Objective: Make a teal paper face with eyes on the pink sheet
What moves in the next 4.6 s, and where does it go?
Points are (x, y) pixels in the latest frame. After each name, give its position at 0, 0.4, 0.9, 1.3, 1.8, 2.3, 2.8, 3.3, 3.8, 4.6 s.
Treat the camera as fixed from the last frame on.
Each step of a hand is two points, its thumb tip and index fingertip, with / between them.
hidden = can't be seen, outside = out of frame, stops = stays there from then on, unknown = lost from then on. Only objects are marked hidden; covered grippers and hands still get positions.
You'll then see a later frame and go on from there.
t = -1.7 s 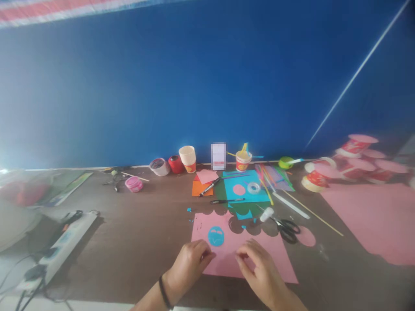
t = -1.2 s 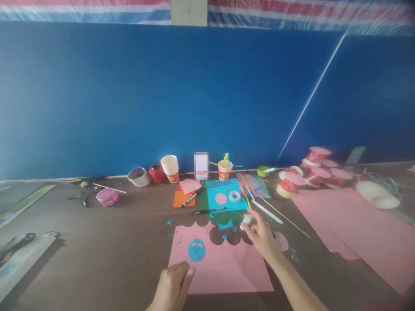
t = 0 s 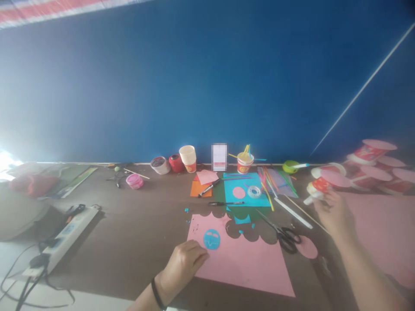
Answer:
black and silver marker: (207, 189) (207, 189) (205, 191) (210, 186) (205, 210) (206, 223) (217, 220) (219, 221) (222, 219) (229, 221)
pink sheet with scalloped edge: (239, 257) (239, 257) (236, 252) (232, 252) (234, 250) (232, 271) (241, 263) (243, 268) (248, 269) (253, 255)
black-handled scissors: (283, 233) (283, 233) (283, 233) (283, 233) (283, 233) (288, 232) (303, 239) stops
curved teal paper scrap: (243, 219) (243, 219) (243, 219) (243, 219) (243, 219) (243, 219) (248, 220) (259, 223) stops
left hand: (206, 256)/(205, 261) (199, 241)/(202, 249) (200, 198)/(197, 204) (206, 192)/(207, 186) (201, 221)/(205, 216) (202, 234)/(206, 221) (212, 230)/(213, 214) (212, 233)/(212, 216) (216, 231)/(215, 214) (223, 225)/(220, 209)
right hand: (314, 199)/(320, 192) (257, 258)/(249, 252) (253, 266)/(245, 263) (253, 275)/(243, 266) (260, 252)/(252, 246) (295, 238)/(290, 231) (248, 235)/(238, 223) (236, 228)/(227, 219) (238, 229)/(230, 222) (238, 224)/(228, 214)

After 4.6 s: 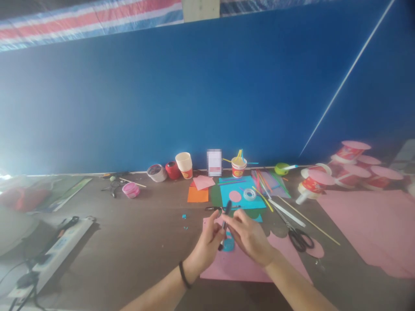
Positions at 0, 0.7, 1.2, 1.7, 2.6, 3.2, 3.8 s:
black and silver marker: (225, 223) (231, 226) (242, 241) (327, 184) (232, 225) (290, 230) (271, 240)
left hand: (220, 228)/(217, 212) (224, 240)/(224, 228) (241, 256)/(238, 265) (226, 255)/(220, 262) (237, 251)/(229, 253) (218, 269)/(220, 251) (240, 290)/(235, 253)
right hand: (234, 226)/(225, 217) (235, 221)/(235, 216) (238, 223)/(238, 243) (311, 173)/(283, 179) (234, 220)/(232, 222) (257, 217)/(252, 217) (248, 226)/(246, 229)

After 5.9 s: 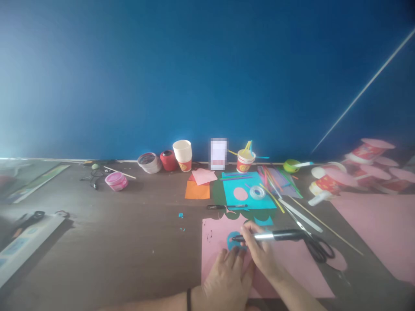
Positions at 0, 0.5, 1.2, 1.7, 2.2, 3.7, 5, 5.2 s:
black and silver marker: (268, 236) (270, 236) (289, 249) (271, 239) (270, 237) stops
left hand: (263, 308)/(254, 258) (255, 289)/(254, 260) (255, 294)/(254, 262) (251, 284)/(253, 259) (249, 272)/(255, 258) (249, 274)/(254, 260) stops
right hand: (244, 228)/(246, 239) (245, 227)/(247, 239) (256, 223)/(254, 226) (245, 228)/(250, 241) (244, 226)/(247, 238) (242, 228)/(244, 238) stops

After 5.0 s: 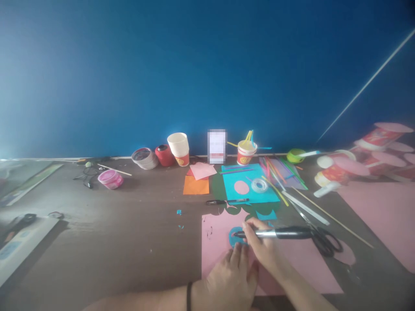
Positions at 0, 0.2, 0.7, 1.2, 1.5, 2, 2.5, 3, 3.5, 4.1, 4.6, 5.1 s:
left hand: (252, 274)/(254, 255) (252, 274)/(256, 257) (259, 292)/(258, 258) (252, 277)/(257, 258) (253, 277)/(257, 258) (253, 278)/(258, 258) (256, 285)/(258, 259) (254, 278)/(257, 260) (253, 279)/(256, 260) (257, 284)/(257, 258) outside/(257, 258) outside/(257, 259)

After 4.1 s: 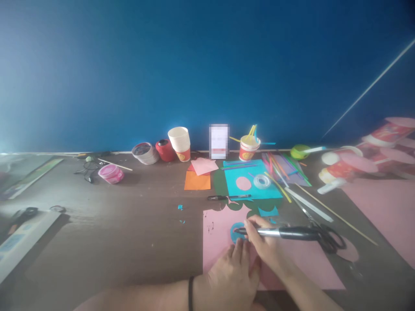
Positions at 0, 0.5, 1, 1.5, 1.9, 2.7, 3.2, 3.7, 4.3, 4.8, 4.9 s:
left hand: (258, 278)/(258, 254) (269, 307)/(259, 254) (269, 306)/(258, 255) (260, 283)/(257, 253) (253, 273)/(258, 254) outside/(256, 256) outside/(259, 256) outside/(257, 257) stops

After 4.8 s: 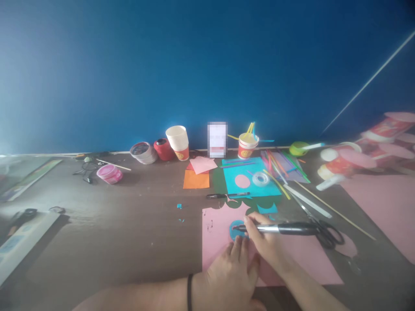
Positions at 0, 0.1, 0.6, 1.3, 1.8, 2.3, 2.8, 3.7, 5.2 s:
black and silver marker: (274, 228) (275, 228) (273, 230) (274, 229) (275, 231) (282, 232) (279, 227) (275, 229) (290, 227)
right hand: (246, 219)/(247, 228) (246, 219)/(247, 227) (244, 220)/(247, 230) (245, 219)/(247, 228) (244, 220)/(246, 229) (247, 218)/(248, 216) (250, 220)/(246, 227) (247, 222)/(245, 228) (258, 215)/(254, 221)

